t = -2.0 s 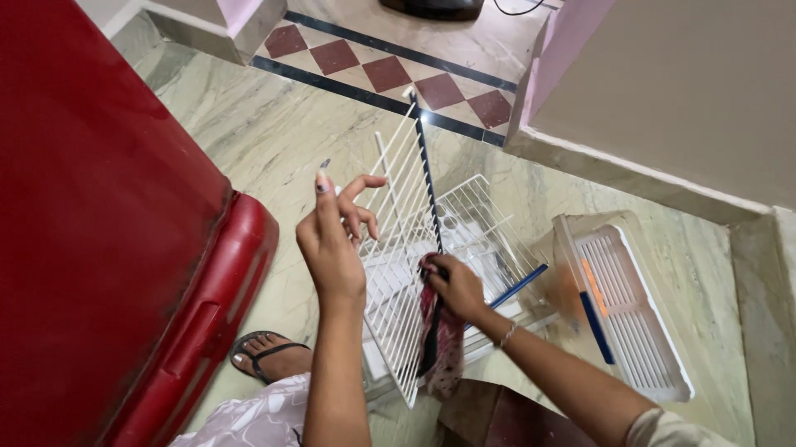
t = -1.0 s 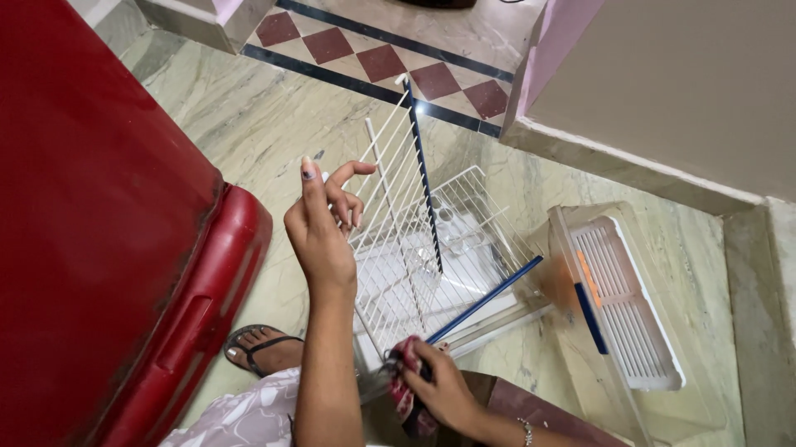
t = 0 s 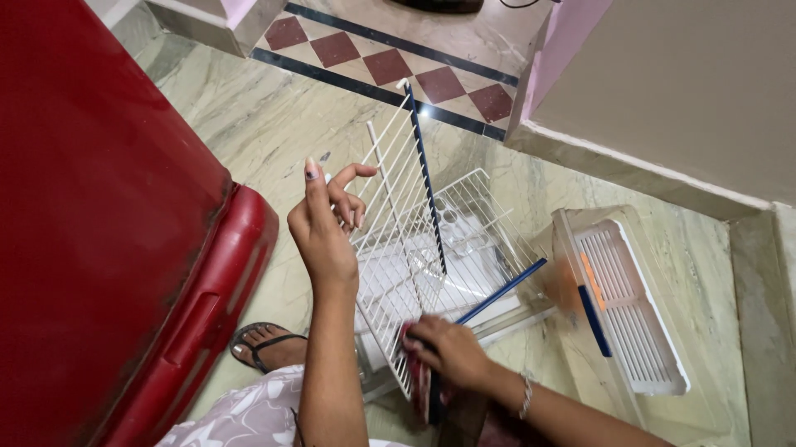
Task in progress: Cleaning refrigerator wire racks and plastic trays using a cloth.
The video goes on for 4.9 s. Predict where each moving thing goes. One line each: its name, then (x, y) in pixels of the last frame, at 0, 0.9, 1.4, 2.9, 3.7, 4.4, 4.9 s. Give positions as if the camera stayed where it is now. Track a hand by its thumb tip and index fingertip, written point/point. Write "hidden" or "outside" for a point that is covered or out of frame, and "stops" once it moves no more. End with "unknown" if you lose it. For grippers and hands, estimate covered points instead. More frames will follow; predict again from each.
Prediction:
red and black patterned cloth: (423, 372) (440, 333) (453, 317) (425, 357) (443, 336) (458, 309) (452, 328)
right hand: (417, 353)/(412, 329) (431, 289)/(431, 270) (432, 266)/(432, 255) (422, 333)/(420, 316) (438, 305)/(436, 291) (434, 254)/(433, 240) (430, 296)/(423, 278)

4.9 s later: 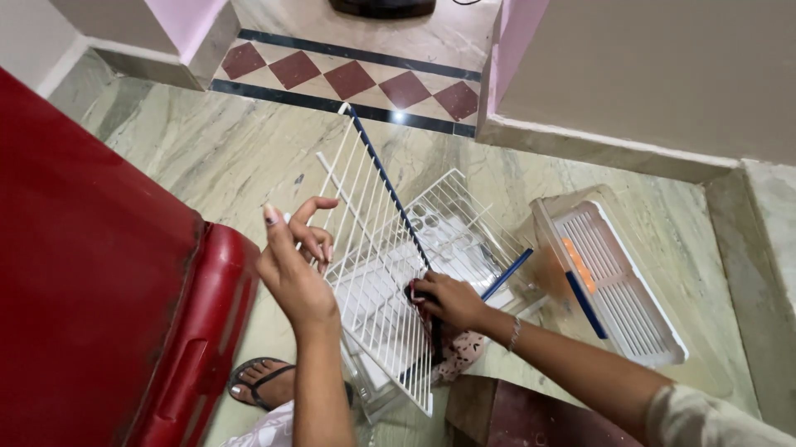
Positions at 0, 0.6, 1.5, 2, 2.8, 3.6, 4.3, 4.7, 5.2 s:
white wire rack with blue trim: (376, 258) (375, 252) (372, 248) (373, 247) (373, 237) stops
red and black patterned cloth: (448, 335) (442, 329) (426, 354) (438, 348) (450, 316) (447, 331) (445, 340) (446, 313) (438, 345)
left hand: (266, 214)/(312, 253) (286, 192)/(319, 223) (258, 194)/(295, 237) (267, 191)/(300, 238) (281, 187)/(309, 237) (272, 182)/(302, 234) (267, 181)/(304, 224) (279, 181)/(320, 215) (273, 179)/(317, 213)
right hand: (422, 305)/(412, 289) (414, 296)/(416, 286) (425, 350)/(418, 328) (425, 326)/(420, 313) (436, 270)/(421, 250) (432, 309)/(426, 291) (429, 324)/(426, 313) (423, 260)/(424, 259) (420, 320)/(431, 315)

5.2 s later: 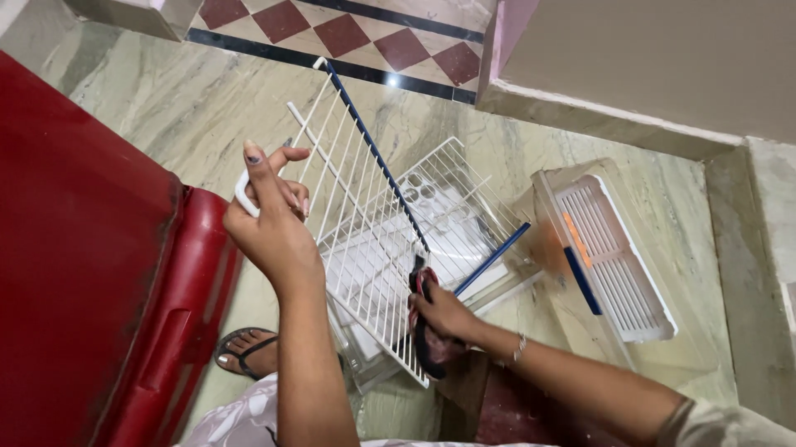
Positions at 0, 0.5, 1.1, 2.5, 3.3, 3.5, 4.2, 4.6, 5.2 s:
white wire rack with blue trim: (361, 217) (360, 222) (354, 236) (354, 236) (355, 234) (358, 230) (364, 226) (361, 224) (359, 231)
red and black patterned cloth: (430, 323) (430, 378) (442, 350) (445, 387) (436, 389) (434, 363) (436, 327) (431, 409) (480, 267)
left hand: (244, 149)/(299, 190) (246, 154)/(297, 176) (236, 162)/(289, 199) (241, 160)/(298, 170) (231, 169)/(285, 205) (236, 169)/(284, 217) (241, 170)/(289, 213) (235, 167)/(281, 217) (234, 166)/(283, 217)
right hand: (413, 298)/(423, 293) (411, 343)/(411, 344) (428, 311)/(437, 315) (428, 350)/(430, 332) (419, 359)/(426, 361) (422, 313)/(428, 322) (420, 272)/(427, 252) (414, 398)/(435, 394) (475, 223)/(487, 218)

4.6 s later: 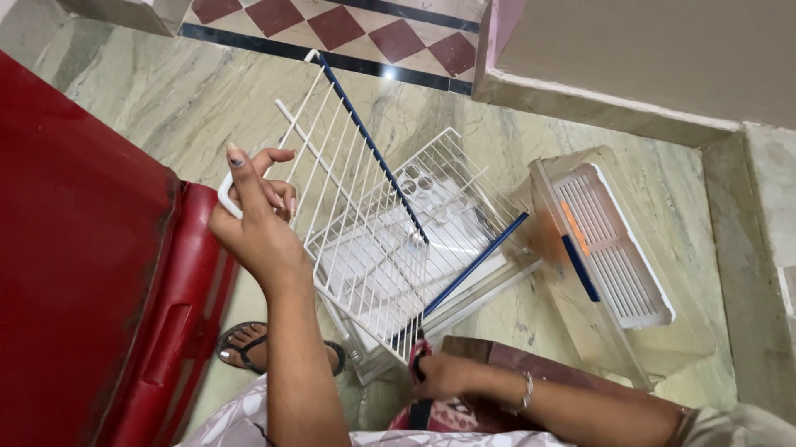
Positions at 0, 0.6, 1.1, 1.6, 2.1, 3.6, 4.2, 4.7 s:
white wire rack with blue trim: (354, 209) (352, 216) (351, 210) (356, 210) (353, 208) (364, 229) (353, 205) (410, 219)
red and black patterned cloth: (429, 395) (476, 256) (436, 291) (436, 255) (433, 284) (360, 199) (386, 264) (399, 175)
left hand: (229, 152)/(276, 203) (228, 151)/(278, 202) (229, 151)/(277, 196) (249, 150)/(289, 203) (243, 149)/(296, 189) (292, 141)/(303, 133) (258, 132)/(269, 120) (366, 183)/(345, 107)
right hand: (413, 385)/(433, 380) (471, 212)/(484, 207) (428, 284)/(431, 279) (425, 239)/(429, 228) (419, 280)/(429, 267) (360, 273)/(368, 194) (402, 315)/(409, 272) (417, 208)/(423, 159)

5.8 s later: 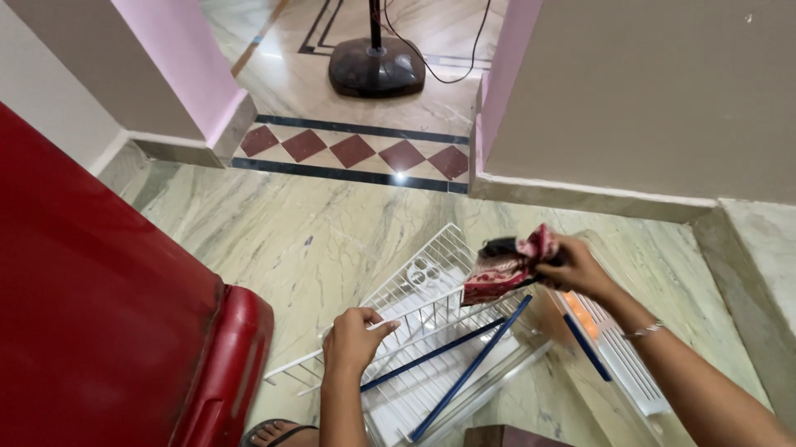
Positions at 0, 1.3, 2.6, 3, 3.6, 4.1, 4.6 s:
white wire rack with blue trim: (417, 333) (416, 275) (423, 281) (409, 291) (414, 301) (413, 293) (408, 299)
red and black patterned cloth: (507, 267) (393, 224) (441, 219) (402, 235) (472, 250) (519, 214) (413, 281)
left hand: (396, 324)/(379, 325) (383, 259)/(369, 239) (402, 269)/(407, 263) (391, 277)/(374, 274) (387, 266)/(376, 269) (396, 287)/(390, 240) (389, 280)/(383, 246)
right hand: (538, 270)/(537, 251) (410, 247)/(413, 226) (474, 219)/(472, 192) (425, 236)/(425, 208) (482, 266)/(532, 249) (566, 203)/(553, 188) (414, 288)/(422, 261)

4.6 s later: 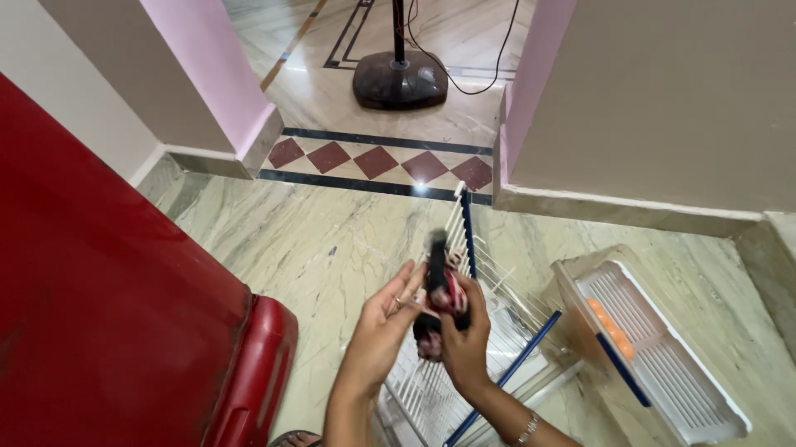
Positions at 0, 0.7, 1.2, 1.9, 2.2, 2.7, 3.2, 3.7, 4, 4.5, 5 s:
white wire rack with blue trim: (438, 317) (425, 318) (412, 299) (411, 304) (418, 295) (398, 314) (399, 319) (408, 329) (407, 315) stops
red and black patterned cloth: (442, 298) (431, 303) (422, 345) (457, 435) (430, 398) (368, 319) (398, 345) (381, 291) (379, 332) (392, 341) (418, 335)
left hand: (420, 297)/(412, 263) (398, 301)/(402, 263) (353, 298)/(348, 271) (349, 289)/(348, 270) (361, 286)/(367, 255) (335, 305)/(333, 272) (335, 284)/(343, 252) (330, 277)/(349, 254) (341, 277)/(356, 254) (334, 279)/(352, 254) (330, 286)/(345, 259)
right hand: (442, 305)/(451, 277) (418, 292)/(433, 273) (419, 347)/(433, 321) (455, 414)/(456, 410) (440, 368)/(443, 369) (363, 327)/(366, 291) (398, 358)/(399, 322) (373, 292)/(376, 259) (382, 348)/(372, 317) (404, 380)/(398, 341) (423, 345)/(426, 317)

